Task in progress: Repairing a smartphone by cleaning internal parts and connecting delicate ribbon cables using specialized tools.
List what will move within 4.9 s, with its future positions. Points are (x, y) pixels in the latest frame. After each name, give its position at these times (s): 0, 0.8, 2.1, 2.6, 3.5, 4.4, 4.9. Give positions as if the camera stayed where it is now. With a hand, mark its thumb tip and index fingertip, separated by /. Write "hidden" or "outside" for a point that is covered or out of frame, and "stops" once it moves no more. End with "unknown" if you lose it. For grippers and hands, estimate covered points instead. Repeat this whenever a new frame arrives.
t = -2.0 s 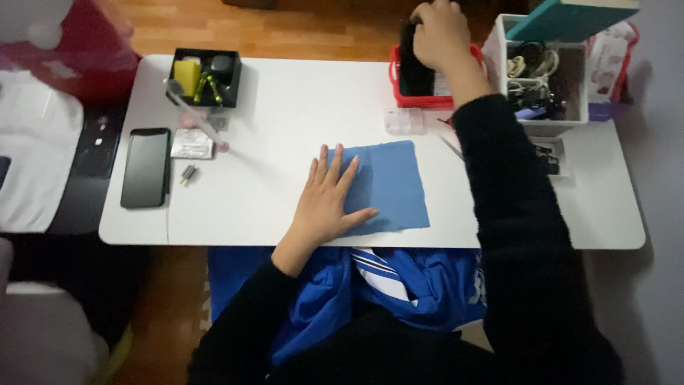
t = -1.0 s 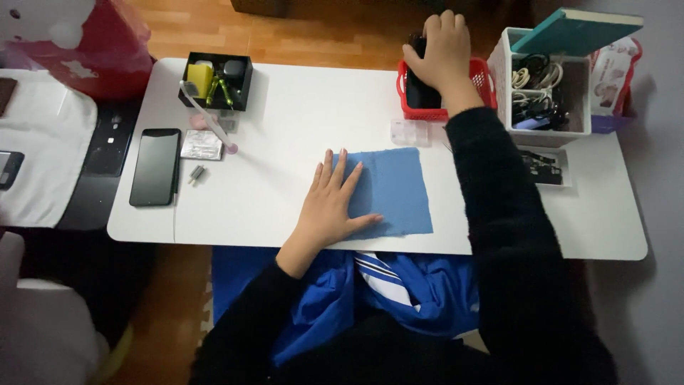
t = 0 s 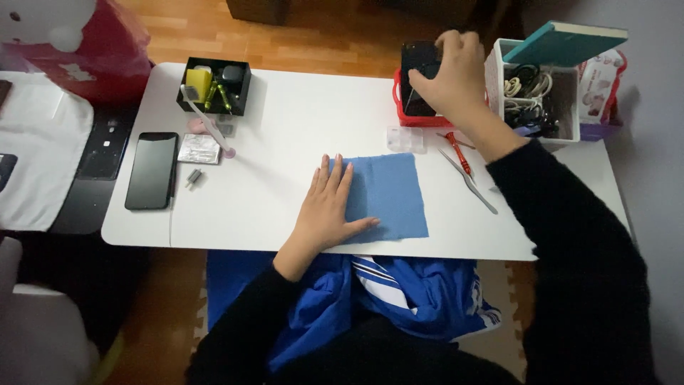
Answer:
opened smartphone screen assembly: (427, 75) (424, 88) (376, 204) stops
pink and white toothbrush: (207, 121) (207, 121) (207, 121) (208, 115) (194, 121) (139, 133) (240, 136)
left hand: (377, 222)/(349, 163) (371, 221)/(345, 164) (351, 227)/(356, 173) (222, 122)/(222, 120) (221, 118)/(209, 120) (181, 115)/(173, 115) (289, 148)/(264, 141)
right hand: (414, 70)/(440, 45) (430, 89)/(449, 68) (398, 225)/(389, 187) (395, 226)/(388, 182) (395, 222)/(389, 185) (396, 222)/(392, 187) (400, 217)/(397, 180)

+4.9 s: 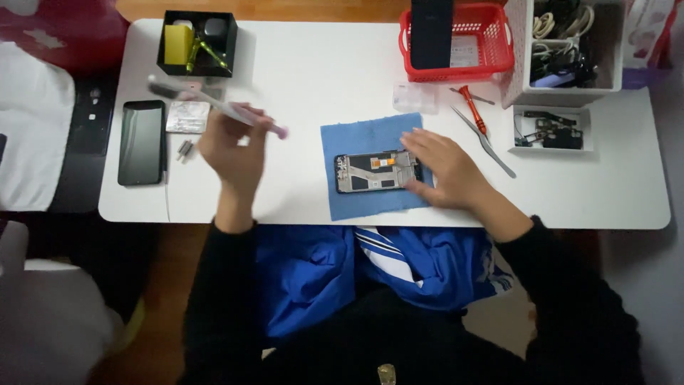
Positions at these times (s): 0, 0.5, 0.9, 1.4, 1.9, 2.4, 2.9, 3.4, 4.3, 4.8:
pink and white toothbrush: (217, 105) (354, 178) (394, 179) (395, 188) (413, 178) (437, 174) (452, 188) (463, 179) (413, 189) (388, 171)
left hand: (275, 116)/(246, 109) (393, 199)/(374, 181) (352, 196)/(334, 154) stops
right hand: (404, 187)/(402, 146) (370, 220)/(372, 179) (418, 197)/(408, 180) (422, 194)/(410, 183) (439, 189)/(427, 176) (464, 191)/(454, 176) (477, 199)/(469, 186) (488, 193)/(481, 181) (438, 192)/(428, 182) (416, 173)/(404, 167)

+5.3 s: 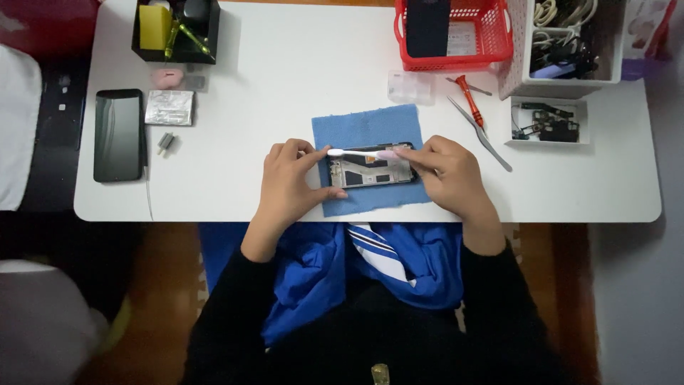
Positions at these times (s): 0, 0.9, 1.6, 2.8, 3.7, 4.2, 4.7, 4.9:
pink and white toothbrush: (384, 155) (424, 153) (452, 177) (426, 162) (41, 70) (66, 29) (56, 22) (56, 22)
left hand: (341, 194)/(326, 151) (342, 193)/(327, 149) (339, 193)/(327, 150) (340, 190)/(323, 140) (36, 66)/(42, 63) (58, 23)/(60, 25) (198, 70)/(201, 59) (357, 159)/(364, 131)
right hand: (413, 157)/(399, 152) (451, 161)/(438, 150) (477, 180)/(468, 170) (452, 179)/(442, 161) (404, 191)/(413, 153) (405, 192)/(413, 154) (421, 180)/(425, 152) (456, 150)/(459, 134)

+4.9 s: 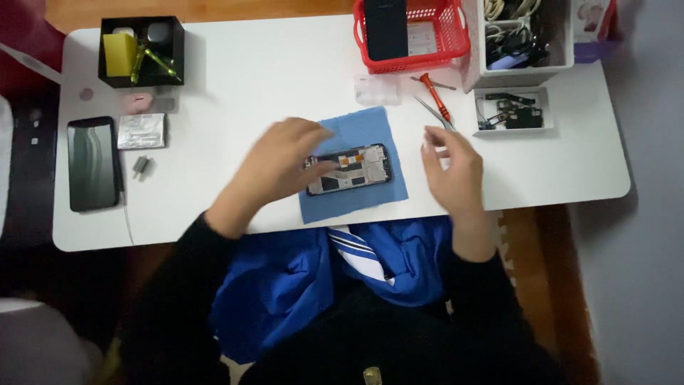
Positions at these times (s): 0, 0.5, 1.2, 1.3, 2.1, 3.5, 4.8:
small pink rounded tool: (137, 102) (137, 102) hidden hidden (247, 135) (378, 124) (375, 148)
left hand: (329, 163)/(332, 135) (355, 118)/(356, 113) (146, 99)/(128, 97) (141, 99)/(127, 93) (252, 139)/(254, 122) (335, 183)/(338, 165) (350, 192)/(350, 164)
right hand: (424, 145)/(425, 129) (428, 79)/(432, 74) (406, 94)/(411, 87) (403, 96)/(407, 88) (403, 98)/(409, 83) (371, 124)/(364, 116) (365, 147)/(367, 142)

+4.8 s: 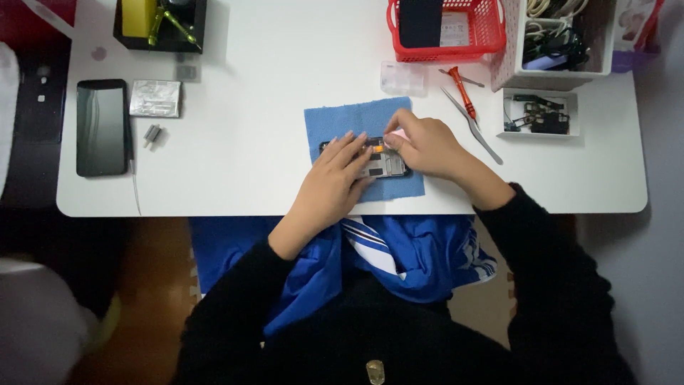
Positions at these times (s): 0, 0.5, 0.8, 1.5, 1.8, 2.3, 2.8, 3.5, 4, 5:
small pink rounded tool: (398, 137) (392, 136) (392, 136) (395, 135) (395, 136) (403, 158) (401, 165) (404, 165) (403, 163) (392, 171)
left hand: (369, 179)/(372, 151) (369, 180)/(372, 152) (368, 178)/(372, 152) (368, 177)/(372, 151) (369, 179)/(372, 153) (368, 178)/(371, 152) (369, 179)/(372, 151) (369, 178)/(373, 152) (368, 177)/(373, 151) (393, 193)/(394, 167)
right hand: (389, 135)/(390, 130) (385, 136)/(387, 130) (384, 134)/(388, 130) (384, 135)/(388, 130) (384, 135)/(388, 131) (392, 152)/(396, 150) (391, 163)/(392, 161) (391, 165)/(394, 165) (393, 164)/(394, 165) (394, 183)/(385, 135)

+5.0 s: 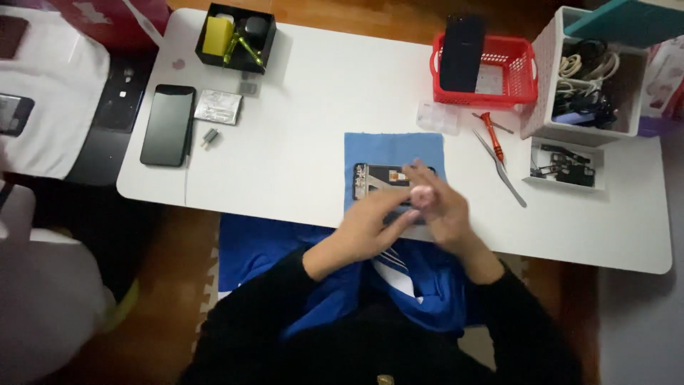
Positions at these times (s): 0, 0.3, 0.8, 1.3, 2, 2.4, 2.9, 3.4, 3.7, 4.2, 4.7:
small pink rounded tool: (422, 197) (347, 156) (221, 82) (227, 78) (232, 81) stops
metal tweezers: (501, 169) (501, 169) (501, 169) (501, 169) (501, 169) (501, 169) (498, 174) (484, 185) (472, 187) (550, 204) (579, 243)
left hand: (419, 219)/(423, 195) (354, 162)/(358, 153) (200, 80)/(197, 65) (223, 86)/(231, 94) (382, 218)/(394, 175) (375, 194)/(385, 158) (376, 206)/(380, 158) (376, 206)/(380, 163) stops
right hand: (422, 209)/(418, 165) (420, 208)/(420, 166) (439, 187)/(427, 165) (438, 184)/(422, 170) (452, 178)/(435, 176) (518, 191)/(522, 190) (517, 195)/(522, 200) (517, 191)/(519, 196) (492, 194)/(502, 201) (601, 209)/(576, 204) (633, 226)/(597, 236)

